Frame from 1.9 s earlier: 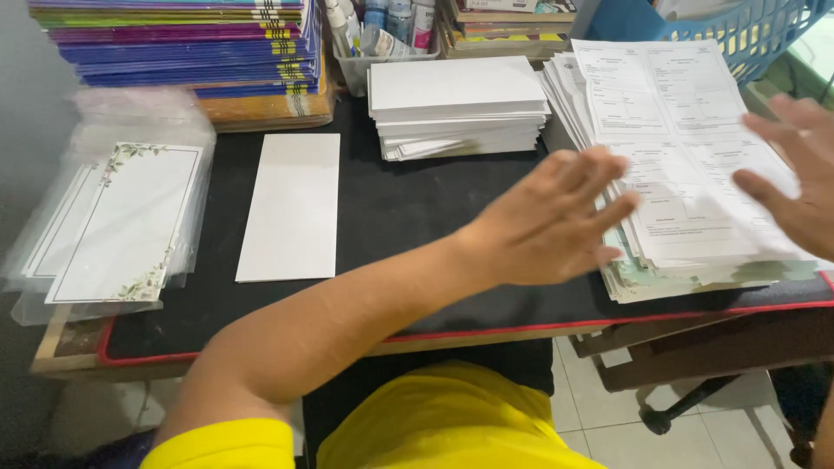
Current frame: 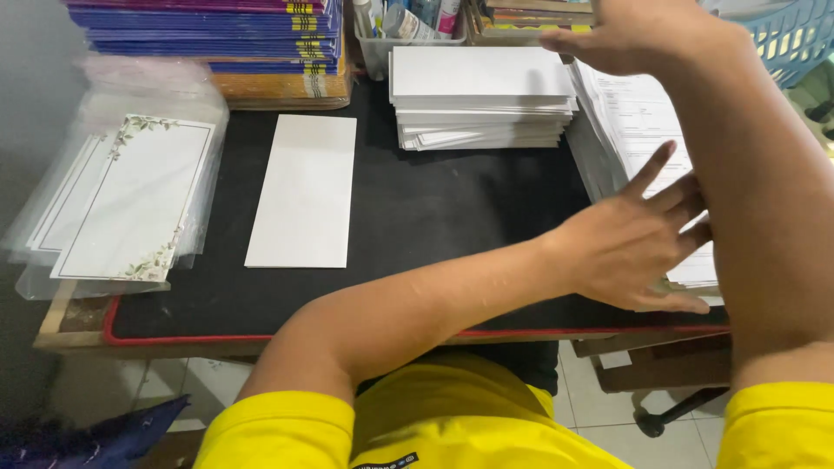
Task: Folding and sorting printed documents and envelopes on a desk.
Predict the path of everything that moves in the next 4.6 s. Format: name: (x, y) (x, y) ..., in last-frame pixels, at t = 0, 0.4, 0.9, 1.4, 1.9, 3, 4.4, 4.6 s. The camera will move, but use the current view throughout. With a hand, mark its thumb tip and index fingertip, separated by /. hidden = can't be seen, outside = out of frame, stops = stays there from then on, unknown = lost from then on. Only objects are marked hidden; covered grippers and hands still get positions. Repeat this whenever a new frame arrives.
white envelope: (480, 72) (469, 68) (457, 61) (506, 11) (495, 55) (398, 165) (440, 123) (429, 115)
left hand: (703, 306)/(715, 223) (410, 69)/(403, 66) (390, 66)/(368, 51) (456, 115)/(409, 23) (447, 96)/(413, 53) (400, 124)/(391, 133) (391, 80)/(365, 43) (386, 98)/(377, 65)
right hand: (545, 37)/(589, 7) (465, 109)/(486, 62) (532, 40)/(530, 51) (482, 72)/(498, 34) (467, 93)/(467, 61) (426, 179)/(431, 140) (480, 82)/(514, 95) (501, 57)/(523, 76)

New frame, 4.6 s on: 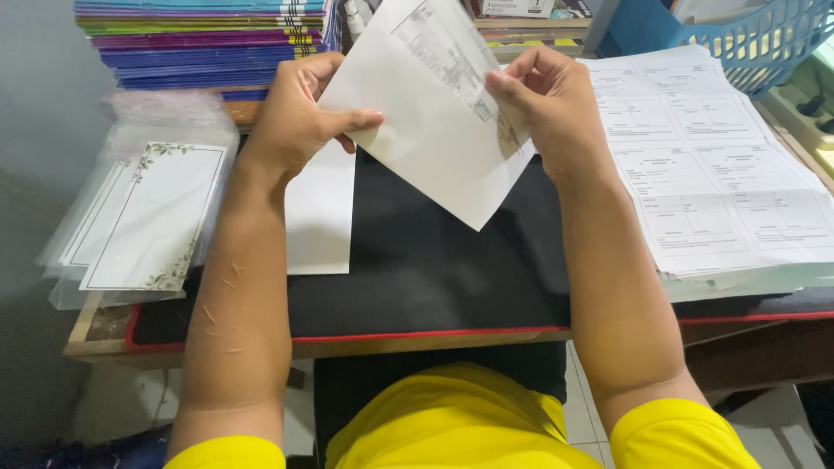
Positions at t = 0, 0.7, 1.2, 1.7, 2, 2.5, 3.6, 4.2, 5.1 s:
white envelope: (424, 130) (364, 100) (368, 110) (376, 111) (408, 91) (311, 121) (285, 210) (295, 205) (305, 208)
creased sheet with printed grid: (450, 59) (493, 177) (435, 257) (401, 267) stops
left hand: (384, 118)/(376, 89) (310, 53)/(285, 12) (335, 49)/(311, 27) (343, 51)/(313, 28) (347, 61)/(293, 7) (302, 50)/(302, 43) (281, 163)/(273, 134) (291, 167)/(257, 170) (373, 145)/(336, 131)
right hand: (487, 75)/(509, 91) (469, 106)/(455, 118) (438, 157)/(404, 162) (409, 129)/(420, 119) (449, 108)/(451, 113) (342, 242)/(337, 144) (327, 275)/(300, 244) (341, 284)/(334, 206) (408, 212)/(415, 173)

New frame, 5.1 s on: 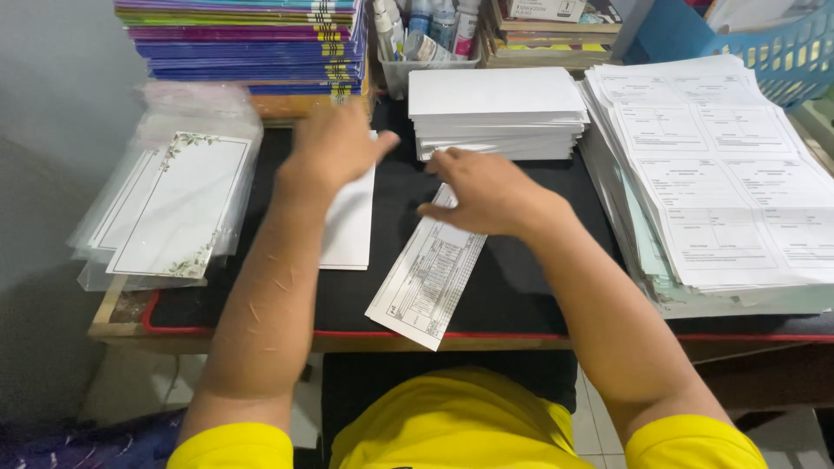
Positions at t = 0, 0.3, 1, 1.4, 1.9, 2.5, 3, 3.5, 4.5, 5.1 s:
creased sheet with printed grid: (433, 261) (442, 278) (435, 270) (439, 281) (445, 249) (452, 132) (467, 106) (448, 101) (432, 87) (670, 145)
left hand: (392, 142)/(356, 127) (493, 252)/(462, 184) (484, 249)/(444, 171) (490, 258)/(455, 180) (482, 227)/(480, 150) (456, 108)/(425, 46) (393, 78)/(362, 31) (345, 74)/(301, 11) (305, 60)/(296, 29) (357, 67)/(313, 44)
right hand: (425, 210)/(433, 171) (487, 151)/(513, 141) (486, 131)/(521, 132) (488, 134)/(522, 133) (489, 120)/(528, 125) (465, 102)/(467, 77) (504, 85)/(525, 57) (515, 100)/(540, 55) (562, 97)/(548, 79) (816, 204)/(801, 206)

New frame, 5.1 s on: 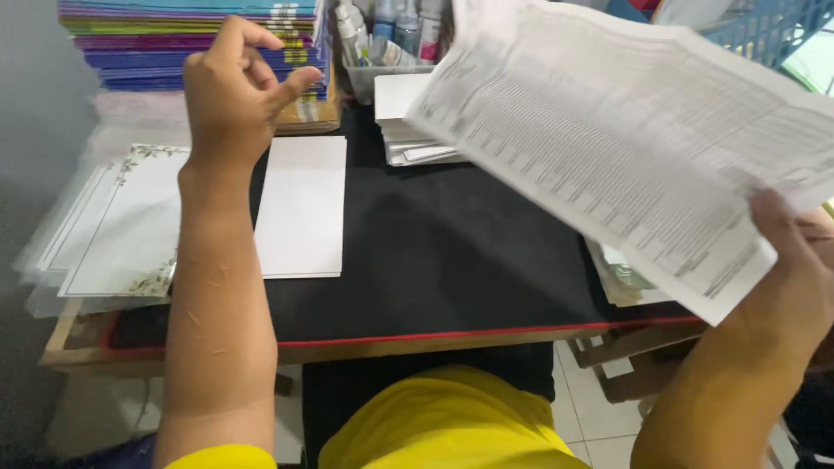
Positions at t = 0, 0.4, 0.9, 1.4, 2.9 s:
creased sheet with printed grid: (625, 143) (701, 138) (682, 152) (664, 162) (664, 162)
left hand: (321, 74)/(275, 52) (283, 48)/(280, 71) (303, 54)/(294, 79) (609, 270)/(609, 215) (648, 308)/(689, 252)
right hand: (759, 194)/(746, 196) (819, 203)/(811, 226) (775, 206)/(781, 238) (717, 221)/(747, 174) (629, 102)/(648, 75)

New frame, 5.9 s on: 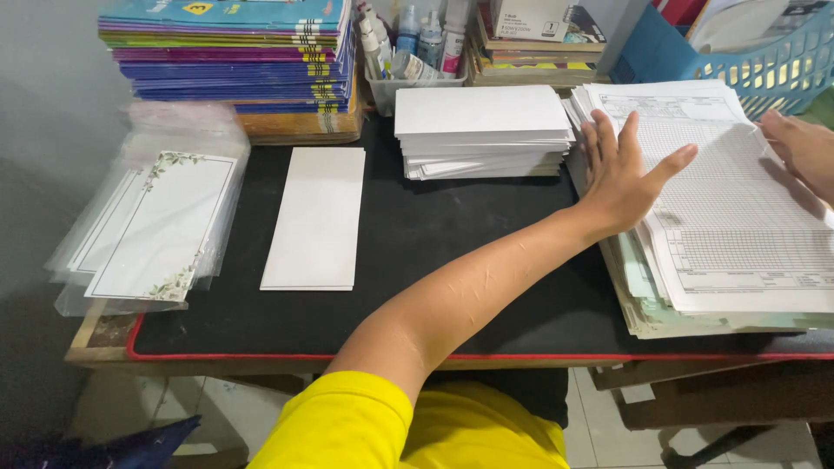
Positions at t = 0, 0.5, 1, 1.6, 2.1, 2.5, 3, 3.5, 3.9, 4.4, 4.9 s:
creased sheet with printed grid: (723, 195) (683, 175) stops
white envelope: (480, 108) (480, 108) (473, 96) (451, 84) (440, 140) (428, 131) (430, 137) (414, 135) (460, 192) (440, 234) (440, 234)
creased printed form with tables: hidden hidden hidden hidden hidden hidden hidden (492, 110) (514, 78) (452, 123) (450, 103)
left hand: (691, 149)/(629, 112) (590, 137)/(573, 92) (430, 103)/(439, 103) (450, 145)/(447, 96) (435, 108)/(426, 84) (412, 90)/(407, 66) (414, 93)/(412, 72) (388, 86)/(390, 80) (447, 158)/(440, 150) (412, 86)/(442, 55) (388, 75)/(370, 50)
right hand: (767, 115)/(746, 127) (783, 63)/(790, 60) (498, 71)/outside (469, 111)/(505, 77) (474, 117)/(486, 95) (480, 113)/(487, 104) (462, 125)/(476, 143) (522, 79)/(523, 101) (556, 53)/(566, 58) (489, 95)/(493, 111) (556, 62)/(557, 72)

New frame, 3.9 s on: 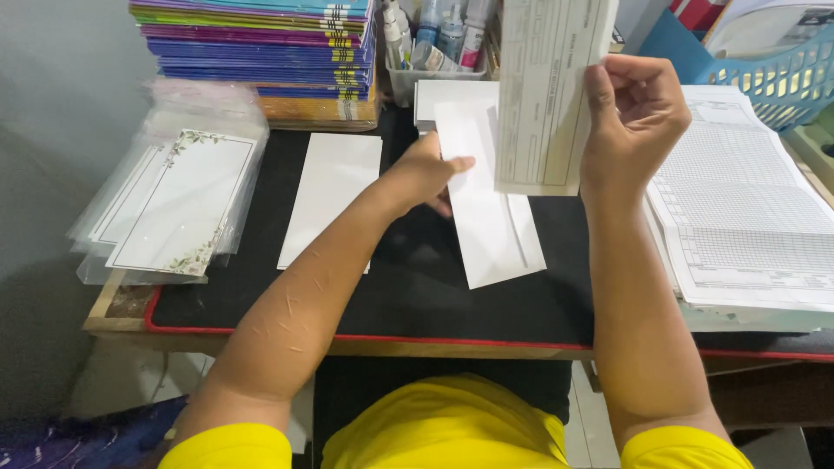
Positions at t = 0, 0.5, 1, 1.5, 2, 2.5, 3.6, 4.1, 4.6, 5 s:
white envelope: (486, 195) (488, 237) (488, 237) (488, 237) (488, 237) (488, 237) (498, 196) (490, 203) (486, 194) (485, 191)
creased printed form with tables: (550, 85) (483, 126) (482, 106) (452, 102) (458, 97) (507, 138) hidden hidden (733, 187) (715, 184)
left hand: (469, 161)/(461, 152) (449, 88)/(475, 58) (423, 75)/(405, 49) (361, 57)/(322, 19) (307, 31)/(262, 49) (436, 90)/(415, 101) (500, 216)/(496, 182) (497, 251)/(494, 214) (509, 259)/(500, 229) (509, 258)/(500, 228)
right hand: (594, 62)/(602, 68) (521, 101)/(523, 116) (589, 70)/(589, 81) (634, 61)/(631, 63) (646, 57)/(647, 64) (642, 94)/(680, 80) unknown

